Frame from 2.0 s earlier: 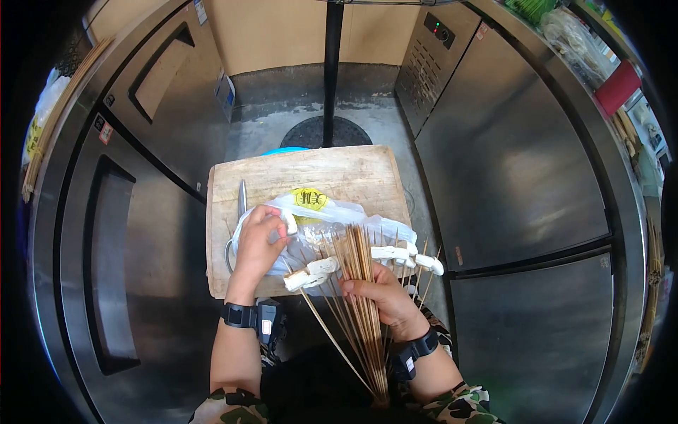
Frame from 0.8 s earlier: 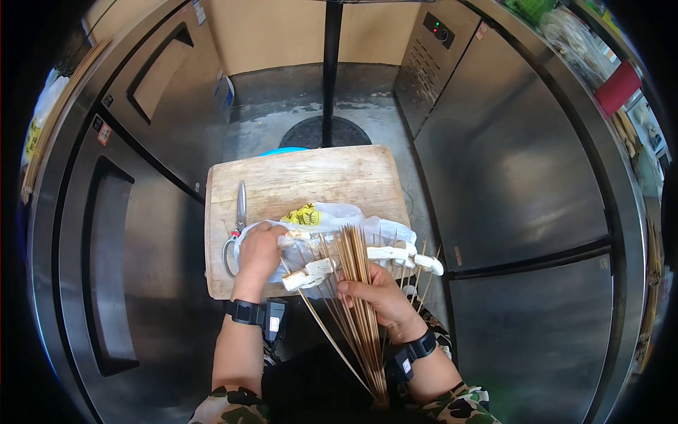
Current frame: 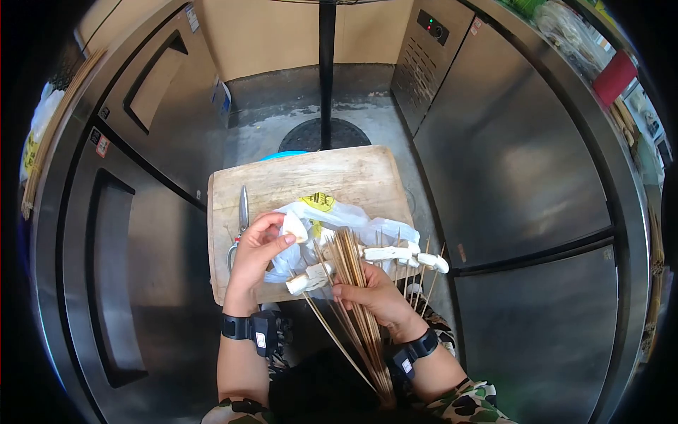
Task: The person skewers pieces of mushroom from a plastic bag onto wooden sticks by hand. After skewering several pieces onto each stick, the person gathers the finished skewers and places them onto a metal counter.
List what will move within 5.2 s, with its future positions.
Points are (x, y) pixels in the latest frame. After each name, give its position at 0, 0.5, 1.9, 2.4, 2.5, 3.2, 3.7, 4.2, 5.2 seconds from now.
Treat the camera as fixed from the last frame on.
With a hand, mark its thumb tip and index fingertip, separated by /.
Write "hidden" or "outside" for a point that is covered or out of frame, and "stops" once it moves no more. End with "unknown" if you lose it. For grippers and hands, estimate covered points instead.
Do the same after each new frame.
bundle of bare wooden skewers: (358, 302) (354, 303) (365, 300) (374, 299) (377, 300) (373, 304) (370, 303) (369, 306) (383, 356)
bunch of mushroom skewers: (357, 278) (355, 276) (366, 273) (357, 276) (354, 282) (358, 286) (352, 285) (347, 289) (388, 321)
white mushroom piece: (293, 228) (292, 226) (317, 265) (335, 277) (348, 278) (341, 281) (338, 279) (337, 277) hidden
small white mushroom wedge: hidden hidden hidden hidden hidden (330, 235) (322, 227) (248, 217) hidden
left hand: (293, 237)/(291, 221) (294, 234)/(288, 220) (322, 274)/(323, 256) (320, 266)/(319, 256) (308, 242)/(314, 242) (327, 246)/(329, 228) (317, 237)/(319, 226) (245, 221)/(240, 213) (377, 381)/(396, 365)
right hand: (334, 290)/(335, 281) (327, 289)/(332, 281) (339, 292)/(343, 282) (351, 288)/(348, 270) (359, 286)/(357, 272) (354, 289)/(351, 276) (351, 287)/(348, 274) (350, 286)/(346, 274) (369, 352)/(370, 337)

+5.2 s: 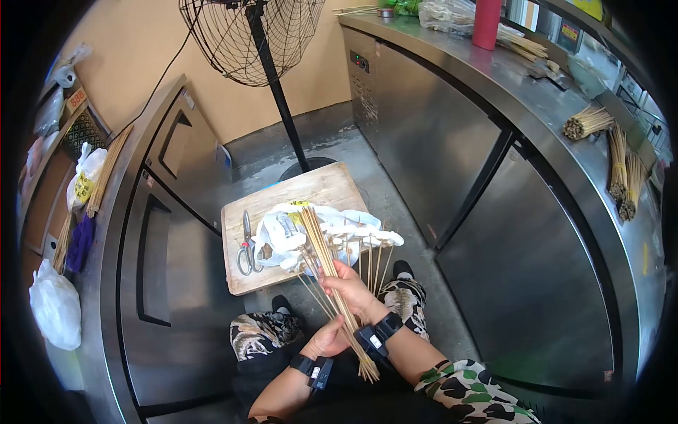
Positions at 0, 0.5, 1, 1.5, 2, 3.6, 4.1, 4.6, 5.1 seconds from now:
bundle of bare wooden skewers: (334, 286) (313, 301) (295, 307) (295, 305) (314, 319) (618, 234) (654, 220) (646, 244) (646, 244)
bunch of mushroom skewers: (334, 260) (311, 267) (280, 280) (272, 280) (276, 296) (286, 277) (281, 279) (277, 284) (272, 288)
left hand: (338, 315)/(361, 310) (325, 341)/(340, 322) (306, 345)/(320, 331) (301, 335)/(306, 318) (307, 344)/(307, 334) (296, 323)/(293, 332) (295, 331)/(297, 334) (292, 334)/(300, 323) (290, 341)/(291, 341)
right hand: (320, 280)/(320, 270) (293, 302)/(293, 287) (271, 309)/(278, 296) (277, 308)/(282, 296) (302, 323)/(306, 335) (564, 282)/(558, 285) (649, 219)/(650, 218) (634, 201)/(639, 180) (287, 322)/(283, 304)

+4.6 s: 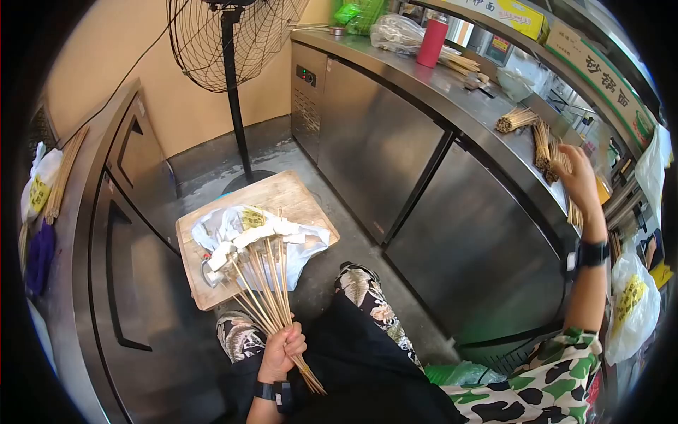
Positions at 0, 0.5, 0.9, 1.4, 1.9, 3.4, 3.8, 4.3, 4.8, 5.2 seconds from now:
white plastic bag with yellow logo: (254, 235) (254, 235) (254, 235) (254, 235) (258, 245) (254, 273) (244, 258) (238, 252) (242, 260) (241, 259)
bunch of mushroom skewers: (265, 281) (262, 284) (280, 269) (292, 251) (320, 277) (349, 266) (353, 265) (349, 261) (350, 256) (352, 255)
left hand: (289, 328)/(294, 316) (292, 333)/(292, 333) (312, 328)/(304, 311) (231, 257)/(223, 244) (241, 254)/(240, 249) (234, 302)/(232, 288) (189, 264)/(190, 254) (193, 264)/(190, 236) (279, 274)/(275, 251) (271, 253)/(267, 238)
right hand: (556, 166)/(559, 151) (288, 313)/(277, 298) (274, 322)/(286, 299) (329, 300)/(328, 267) (357, 315)/(355, 283) (363, 308)/(359, 284) (364, 307)/(362, 287) (361, 307)/(359, 284) (365, 304)/(363, 281) (368, 304)/(366, 275)

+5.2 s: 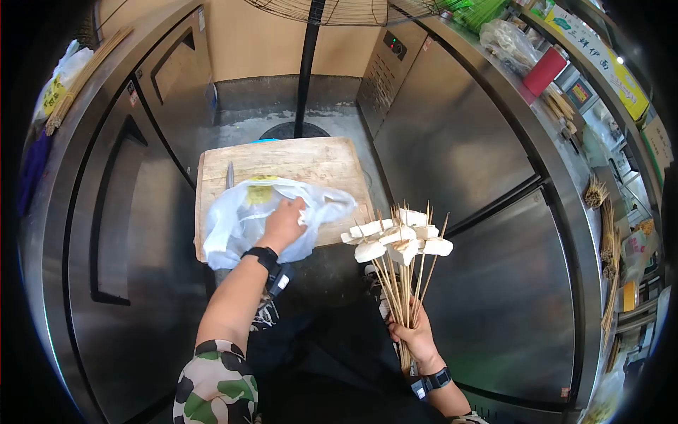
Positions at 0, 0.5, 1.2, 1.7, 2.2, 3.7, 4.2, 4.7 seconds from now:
bunch of mushroom skewers: (400, 276) (394, 274) (318, 190) (316, 192) (331, 208) stops
white mushroom slice: (303, 217) (302, 219) (283, 203) (270, 207) (262, 256) hidden hidden hidden
left hand: (300, 227)/(301, 208) (301, 225)/(298, 206) (288, 210)/(276, 197) (265, 196)/(265, 197) (255, 246)/(269, 243) unknown
right hand: (392, 328)/(401, 295) (385, 327)/(394, 295) (316, 236)/(340, 213) (308, 235)/(346, 209) (344, 252)/(357, 241) unknown

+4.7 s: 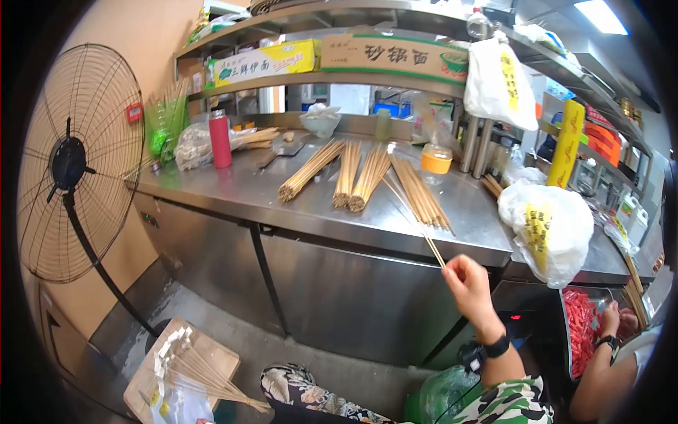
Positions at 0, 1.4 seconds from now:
pair of bare wooden skewers: (420, 225) (312, 380)
left hand: outside/(207, 420) (302, 375)/(307, 376)
right hand: (441, 279)/(444, 283) (332, 385)/(329, 389)

